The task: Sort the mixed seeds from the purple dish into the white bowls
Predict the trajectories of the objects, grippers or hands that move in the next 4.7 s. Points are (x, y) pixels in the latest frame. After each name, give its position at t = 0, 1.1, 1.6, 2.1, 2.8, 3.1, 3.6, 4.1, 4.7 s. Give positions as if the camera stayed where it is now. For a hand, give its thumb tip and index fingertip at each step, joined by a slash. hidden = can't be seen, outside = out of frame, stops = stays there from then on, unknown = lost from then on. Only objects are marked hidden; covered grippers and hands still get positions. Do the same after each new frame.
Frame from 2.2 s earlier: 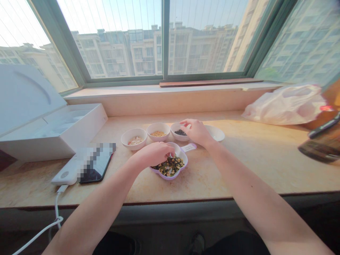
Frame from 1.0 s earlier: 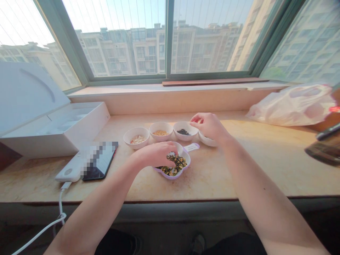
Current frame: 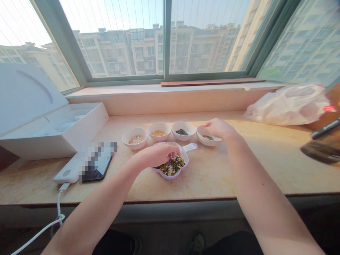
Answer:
small green bean: hidden (168, 134) (170, 136) (188, 122) (205, 127) hidden hidden hidden hidden
left hand: (165, 157)/(178, 161) (167, 134)/(166, 125) (169, 138)/(170, 131) (164, 169)/(168, 163) (162, 158)/(174, 164) (161, 156)/(177, 160) (166, 156)/(180, 156) (167, 143)/(180, 137) (173, 139)/(181, 134)
right hand: (206, 131)/(204, 131) (168, 137)/(167, 135) (168, 138)/(168, 140) (188, 124)/(187, 125) (205, 132)/(205, 133) (204, 135)/(205, 135) (201, 128)/(201, 128) (188, 123)/(187, 125) (169, 142)/(176, 146)

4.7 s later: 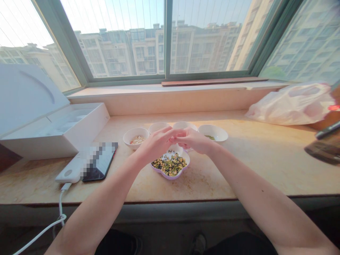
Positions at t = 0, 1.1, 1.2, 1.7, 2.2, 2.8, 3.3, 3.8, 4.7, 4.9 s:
small green bean: (176, 139) (203, 125) (205, 126) hidden hidden hidden hidden hidden hidden hidden
small black bean: hidden hidden hidden hidden (174, 136) (171, 136) (178, 130) hidden hidden hidden
right hand: (170, 142)/(177, 146) (203, 125)/(205, 128) (205, 129)/(205, 130) (207, 132)/(205, 130) (189, 122)/(187, 123) (168, 139)/(168, 139) (179, 130)/(177, 131) (185, 128)/(184, 127) (182, 128)/(180, 128) (180, 130)/(178, 130)

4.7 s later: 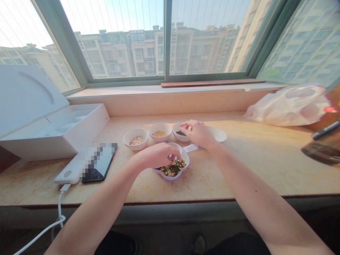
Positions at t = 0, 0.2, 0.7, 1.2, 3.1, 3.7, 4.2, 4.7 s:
small green bean: hidden (174, 159) (172, 139) (176, 139) (204, 133) hidden hidden hidden
left hand: (170, 160)/(179, 165) (170, 159)/(178, 161) (173, 139)/(174, 140) (172, 144)/(174, 144) (173, 169)/(177, 166) (166, 157)/(178, 163) (169, 156)/(176, 160) (170, 148)/(175, 150)
right hand: (181, 129)/(179, 129) (179, 130)/(177, 131) (171, 141)/(175, 146) (170, 143)/(175, 147) (206, 137)/(205, 137) (202, 126)/(200, 127) (191, 125)/(190, 126) (185, 126)/(185, 128)

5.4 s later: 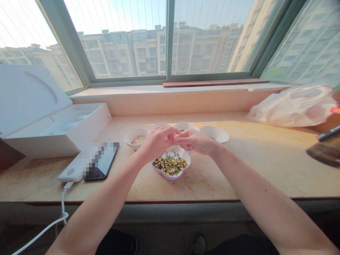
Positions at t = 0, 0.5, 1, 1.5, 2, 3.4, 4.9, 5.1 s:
small green bean: (174, 140) (175, 134) (179, 132) (200, 119) (207, 127) hidden hidden hidden
small green bean: hidden hidden hidden hidden hidden (172, 136) (193, 123) (202, 125)
left hand: (177, 140)/(178, 138) (175, 135)/(178, 130) (173, 167)/(174, 159) (168, 161)/(168, 168) (171, 163)/(174, 165) (173, 137)/(175, 135) (168, 154)/(176, 160) (172, 152)/(179, 157)
right hand: (173, 142)/(180, 147) (174, 134)/(175, 140) (177, 134)/(178, 135) (202, 120)/(202, 122) (209, 130)/(207, 130) (172, 136)/(174, 142) (192, 124)/(192, 126) (204, 127)/(202, 128)

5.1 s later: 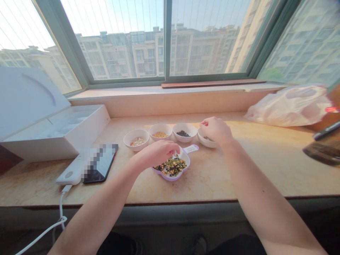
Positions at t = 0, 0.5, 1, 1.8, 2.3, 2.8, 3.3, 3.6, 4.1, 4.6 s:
small yellow bean: hidden (171, 138) (162, 131) hidden hidden hidden hidden hidden hidden hidden
small green bean: hidden hidden hidden (160, 159) (161, 153) (185, 128) (205, 131) hidden hidden hidden
small green bean: hidden hidden hidden hidden hidden hidden hidden hidden (178, 158) (177, 143)
left hand: (171, 153)/(178, 158) (168, 138)/(172, 141) (160, 132)/(165, 130) (163, 134)/(168, 132) (161, 133)/(167, 133) (171, 156)/(172, 157) (168, 163)/(174, 166) (171, 161)/(174, 168) (177, 159)/(178, 164) (176, 143)/(175, 145)
right hand: (203, 127)/(200, 128) (199, 129)/(197, 130) (164, 172)/(157, 161) (162, 162)/(161, 166) (163, 155)/(160, 159) (185, 128)/(185, 130) (207, 135)/(206, 137) (210, 134)/(206, 133) (204, 128)/(202, 129) (182, 132)/(179, 133)

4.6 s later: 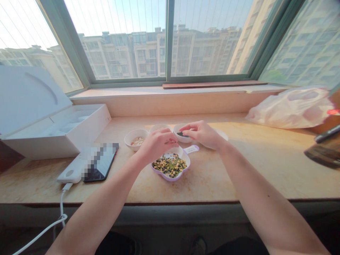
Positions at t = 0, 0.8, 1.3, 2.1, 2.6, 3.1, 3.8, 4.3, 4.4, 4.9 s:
small green bean: (177, 144) (191, 124) (206, 133) hidden hidden hidden hidden hidden hidden hidden
small black bean: hidden hidden hidden hidden (175, 151) (174, 140) (183, 129) (179, 133) (179, 133) hidden
left hand: (177, 144)/(175, 146) (176, 160)/(177, 157) (172, 164)/(178, 167) (169, 157)/(184, 160) (171, 150)/(184, 148) (172, 140)/(182, 135) (174, 168)/(179, 164) (172, 162)/(177, 169) (172, 162)/(177, 169) (176, 163)/(176, 165)
right hand: (182, 133)/(179, 134) (191, 125)/(191, 126) (208, 136)/(207, 137) (202, 129)/(200, 129) (189, 127)/(187, 129) (170, 142)/(174, 149) (185, 130)/(180, 130) (181, 134)/(178, 133) stops

